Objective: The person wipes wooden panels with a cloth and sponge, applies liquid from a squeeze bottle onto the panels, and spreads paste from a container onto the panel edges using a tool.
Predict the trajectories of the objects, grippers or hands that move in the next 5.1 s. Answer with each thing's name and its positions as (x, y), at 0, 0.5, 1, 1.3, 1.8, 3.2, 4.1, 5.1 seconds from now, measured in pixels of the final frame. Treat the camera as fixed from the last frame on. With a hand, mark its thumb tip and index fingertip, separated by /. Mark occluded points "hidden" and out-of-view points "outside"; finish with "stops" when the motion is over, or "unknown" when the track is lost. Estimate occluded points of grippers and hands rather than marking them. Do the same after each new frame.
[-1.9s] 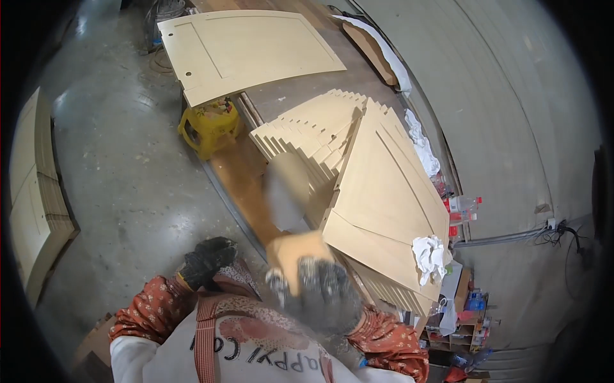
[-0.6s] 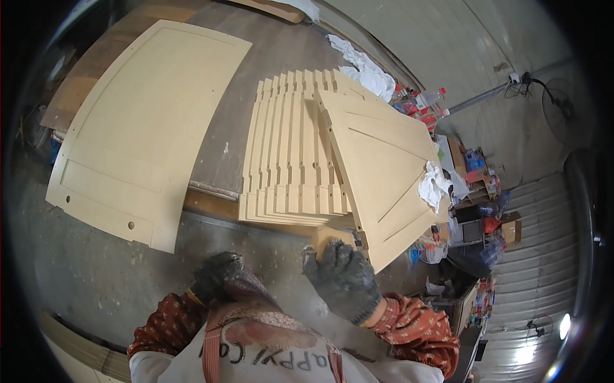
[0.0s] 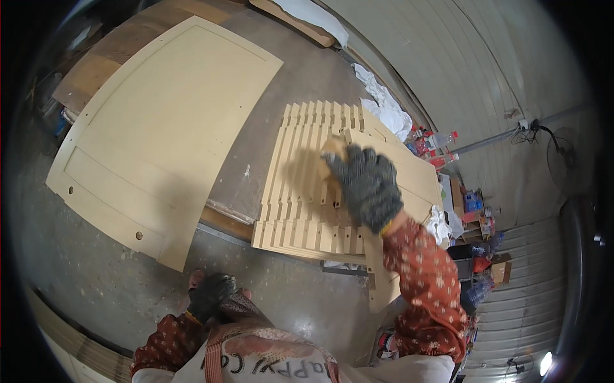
yellow sponge: (334, 155) (328, 138) (379, 304) (392, 317) (412, 278) (430, 248) stops
white wiping cloth: (438, 226) (438, 226) (438, 226) (438, 226) (438, 226) (428, 234) (358, 288) (437, 222)
beige grooved wooden panel: (408, 187) (408, 187) (408, 187) (408, 187) (408, 187) (394, 211) (359, 197) (400, 218)
left hand: (227, 290)/(230, 282) (219, 282)/(223, 274) (254, 262)/(263, 252) (302, 269)/(302, 251) (418, 273)/(433, 262) (424, 251)/(431, 240) (343, 311)/(352, 302) (408, 274)/(418, 257)
right hand: (344, 175)/(338, 156) (330, 151)/(324, 127) (378, 308)/(382, 297) (376, 334)/(395, 319) (406, 284)/(415, 276) (436, 235)/(440, 226) (437, 231)/(439, 223) (438, 234)/(438, 229)

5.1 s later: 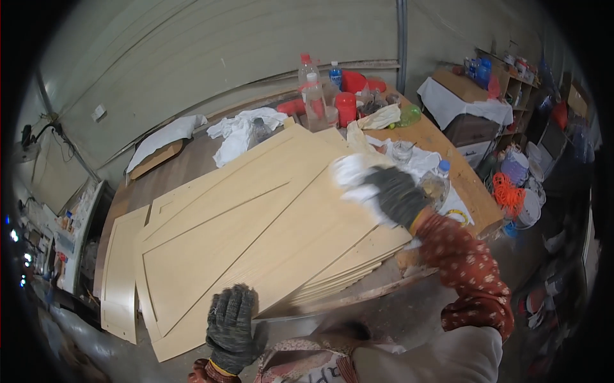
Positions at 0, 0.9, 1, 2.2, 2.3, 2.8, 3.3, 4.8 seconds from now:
white wiping cloth: (359, 180) (382, 264) (381, 275) (338, 277) (380, 227) (334, 252) (311, 270) (323, 369)
beige grooved wooden panel: (254, 244) (268, 262) (264, 261) (249, 255) (243, 257) (237, 263) (211, 270) (235, 266)
left hand: (258, 323)/(246, 295) (241, 344)/(246, 325) (230, 341)/(233, 321) (282, 342)/(283, 327) (283, 344)/(281, 329) (253, 360)/(253, 345) outside outside/(218, 377)
right hand: (376, 193)/(369, 188) (402, 292)/(397, 283) (395, 308)/(394, 296) (368, 294)/(349, 277) (392, 259)/(378, 238) (367, 276)/(348, 253) (322, 301)/(310, 285) (295, 353)/(287, 343)

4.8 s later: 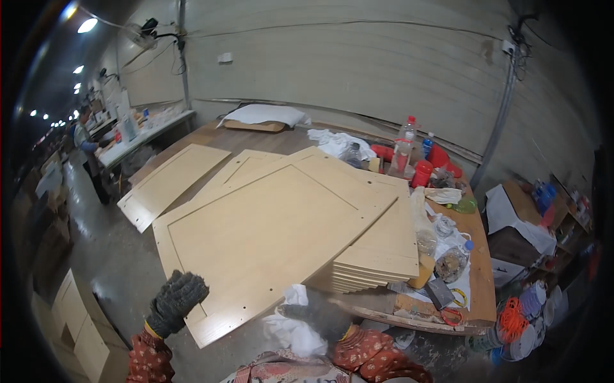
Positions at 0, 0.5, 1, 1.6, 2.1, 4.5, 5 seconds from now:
white wiping cloth: (294, 327) (415, 214) (354, 176) (266, 213) (306, 175) (169, 216) (170, 233)
beige grooved wooden panel: (269, 235) (246, 232) (252, 237) (222, 234) (225, 222) (153, 181) (157, 180)
left hand: (189, 306)/(202, 291) (167, 295)/(160, 278) (269, 312)/(267, 301) (157, 285)/(162, 274) (189, 251)/(186, 239) (140, 187)/(142, 174) (126, 214)/(127, 204)
right hand: (283, 303)/(280, 297) (421, 208)/(433, 196) (357, 206)/(361, 176) (293, 242)/(274, 227) (308, 191)/(317, 169) (160, 232)/(168, 215) (153, 245)/(168, 232)

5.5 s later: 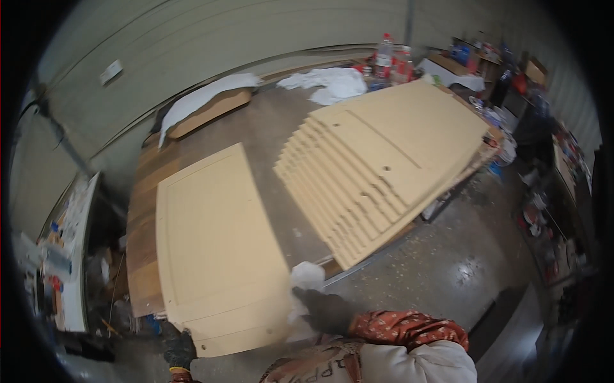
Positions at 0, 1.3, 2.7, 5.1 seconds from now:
white wiping cloth: (306, 285) (419, 169) (487, 168) (333, 89)
beige grooved wooden panel: (219, 251) (225, 230) stops
beige grooved wooden panel: (403, 134) (439, 125) (460, 125) (466, 175)
left hand: (189, 333)/(169, 320) (415, 203)/(410, 178) (464, 177)/(465, 164) (478, 266)/(457, 269)
right hand: (305, 318)/(304, 290) (436, 178)/(433, 154) (493, 161)/(490, 156) (336, 113)/(334, 115)

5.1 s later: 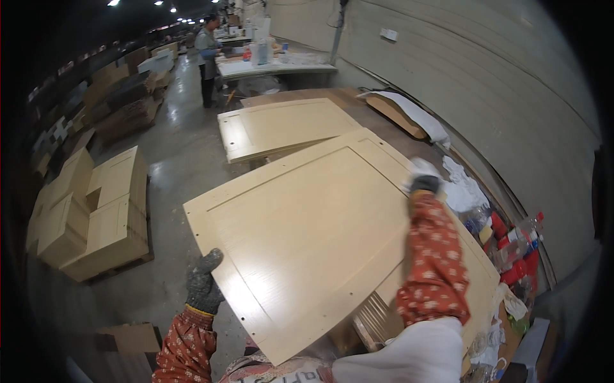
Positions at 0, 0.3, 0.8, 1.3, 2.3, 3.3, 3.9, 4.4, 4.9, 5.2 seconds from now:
white wiping cloth: (422, 172) (330, 190) (297, 234) (368, 236) (522, 315) outside outside stops
beige grooved wooden panel: (307, 230) (298, 230) (299, 225) (296, 248) (369, 256) (399, 266) (407, 257) (432, 247) stops
left hand: (211, 256)/(220, 243) (216, 236)/(224, 228) (205, 216)/(209, 213) (181, 205)/(185, 208) (340, 188)/(336, 180) (371, 330)/(407, 311) (363, 303)/(393, 285) (469, 319)/(485, 317) (470, 291)/(482, 281) (463, 267)/(461, 254)
right hand: (398, 181)/(398, 182) (347, 219)/(346, 194) (290, 272)/(288, 247) (355, 273)/(361, 249) (499, 340)/(520, 327) outside (497, 382)/(504, 379) (501, 373)/(507, 368) (475, 368)/(480, 363) (474, 368)/(478, 363)

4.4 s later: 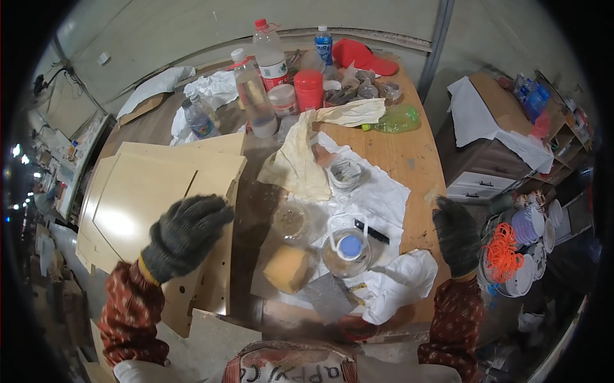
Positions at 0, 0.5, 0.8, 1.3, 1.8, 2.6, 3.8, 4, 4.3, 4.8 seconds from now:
small white squeeze bottle: hidden hidden hidden hidden hidden (88, 227) (161, 343) (153, 331) (143, 296) (145, 263)
left hand: (217, 229)/(233, 210) (281, 158)/(290, 132) (259, 142)/(248, 133) (267, 134)/(261, 126) (277, 131)/(272, 121) (92, 239)/(98, 218) (169, 348)/(161, 339) (161, 337)/(153, 327) (148, 299)/(140, 290) (151, 262)/(139, 258)
right hand: (439, 215)/(443, 202) (398, 223)/(400, 212) (397, 224)/(398, 214) (398, 226)/(398, 217) (387, 237)/(387, 223) (380, 219)/(376, 210) (156, 290)/(152, 278) (188, 174)/(186, 167) (188, 157)/(189, 152) (195, 134)/(193, 130)

